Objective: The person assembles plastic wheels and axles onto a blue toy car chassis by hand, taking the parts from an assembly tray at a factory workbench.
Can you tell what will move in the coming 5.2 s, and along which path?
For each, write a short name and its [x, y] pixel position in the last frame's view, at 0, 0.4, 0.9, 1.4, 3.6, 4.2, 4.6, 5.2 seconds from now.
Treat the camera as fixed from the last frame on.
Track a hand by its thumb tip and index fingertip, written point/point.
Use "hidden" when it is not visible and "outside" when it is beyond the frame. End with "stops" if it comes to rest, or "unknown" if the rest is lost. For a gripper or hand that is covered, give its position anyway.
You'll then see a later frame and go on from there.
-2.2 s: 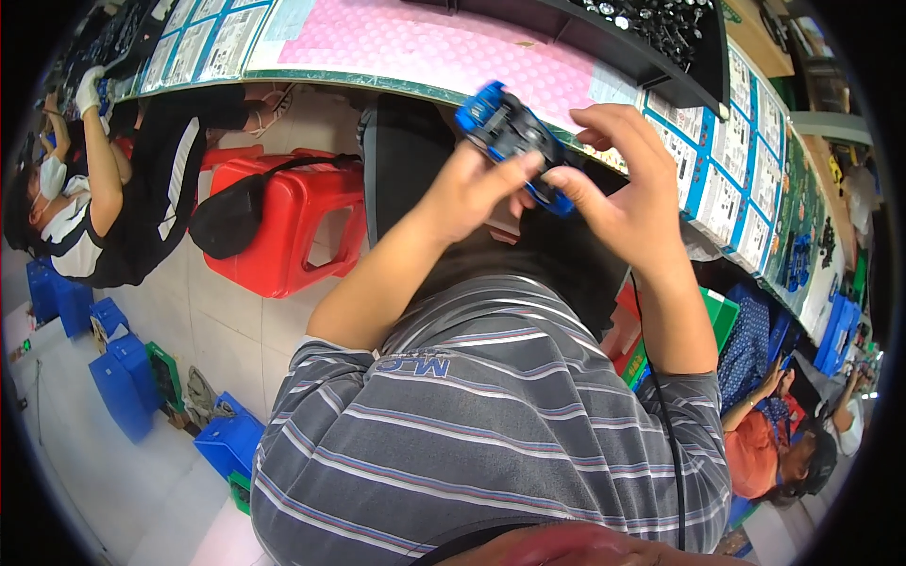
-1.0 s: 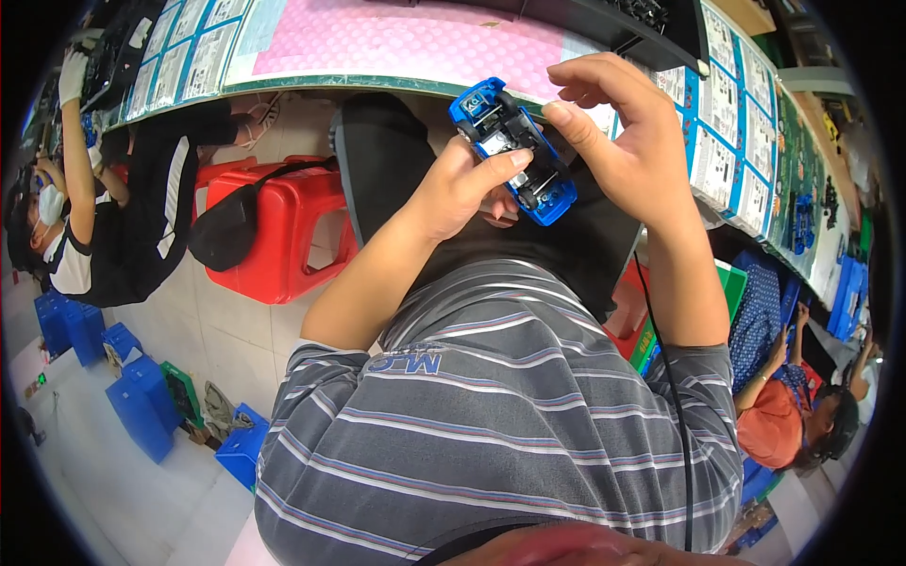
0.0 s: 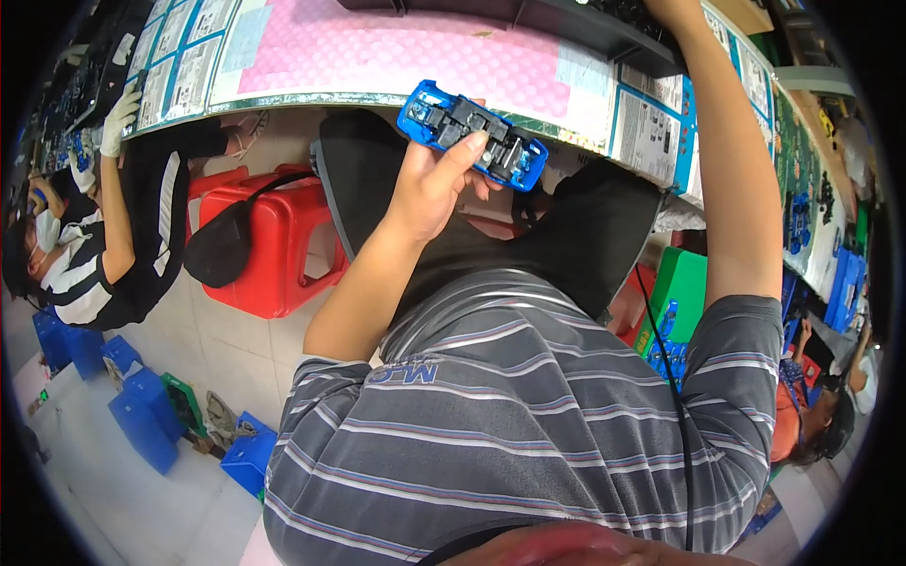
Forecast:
blue toy car chassis: [473, 136] [485, 138] [486, 148] [494, 152] [492, 179] [501, 189] [508, 190] [506, 173]
axle with black wheels: hidden hidden hidden [704, 60] [536, 203] [544, 213] [547, 214] [544, 194]
left hand: [480, 135]/[486, 108] [494, 139]/[493, 105] [495, 150]/[500, 114] [506, 155]/[505, 120] [512, 179]/[504, 136] [529, 204]/[520, 154] [536, 203]/[524, 159] [532, 182]/[530, 172]
right hand: outside outside outside/[678, 3] [728, 71]/[714, 46] [591, 202]/[569, 187] [555, 218]/[544, 204] [550, 214]/[547, 207] [574, 217]/[597, 140]

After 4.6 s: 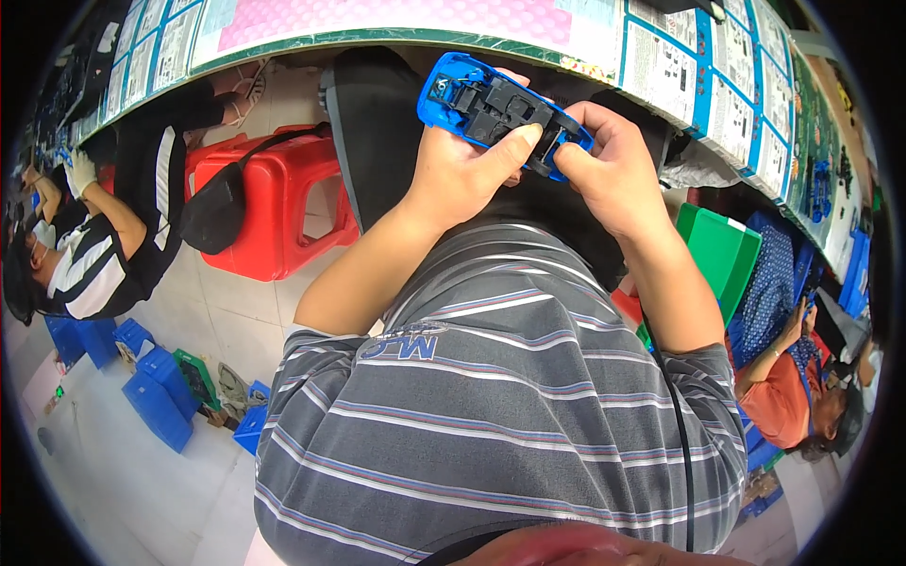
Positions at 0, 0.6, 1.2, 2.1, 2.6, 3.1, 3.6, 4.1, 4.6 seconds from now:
blue toy car chassis: [504, 116] [501, 97] [510, 100] [347, 67] [177, 41] [156, 48] [153, 42] hidden hidden
axle with black wheels: [552, 144] [547, 121] [479, 100] [390, 82] hidden hidden hidden hidden hidden
axle with black wheels: hidden [604, 103] [494, 92] [321, 58] hidden hidden hidden hidden hidden
left hand: [538, 130]/[522, 84] [532, 107]/[531, 99] [553, 140]/[546, 108] [348, 65]/[342, 48] [169, 38]/[172, 46] [175, 44]/[141, 73] [204, 68]/[171, 84] [336, 52]/[318, 34] [400, 54]/[381, 33]
right hand: [555, 145]/[552, 139] [581, 140]/[604, 56] [490, 151]/[507, 51] [664, 50]/[668, 55] [658, 48]/[663, 54] [659, 52]/[663, 58] [641, 54]/[647, 55] [768, 144]/[778, 139] [788, 178]/[809, 161]

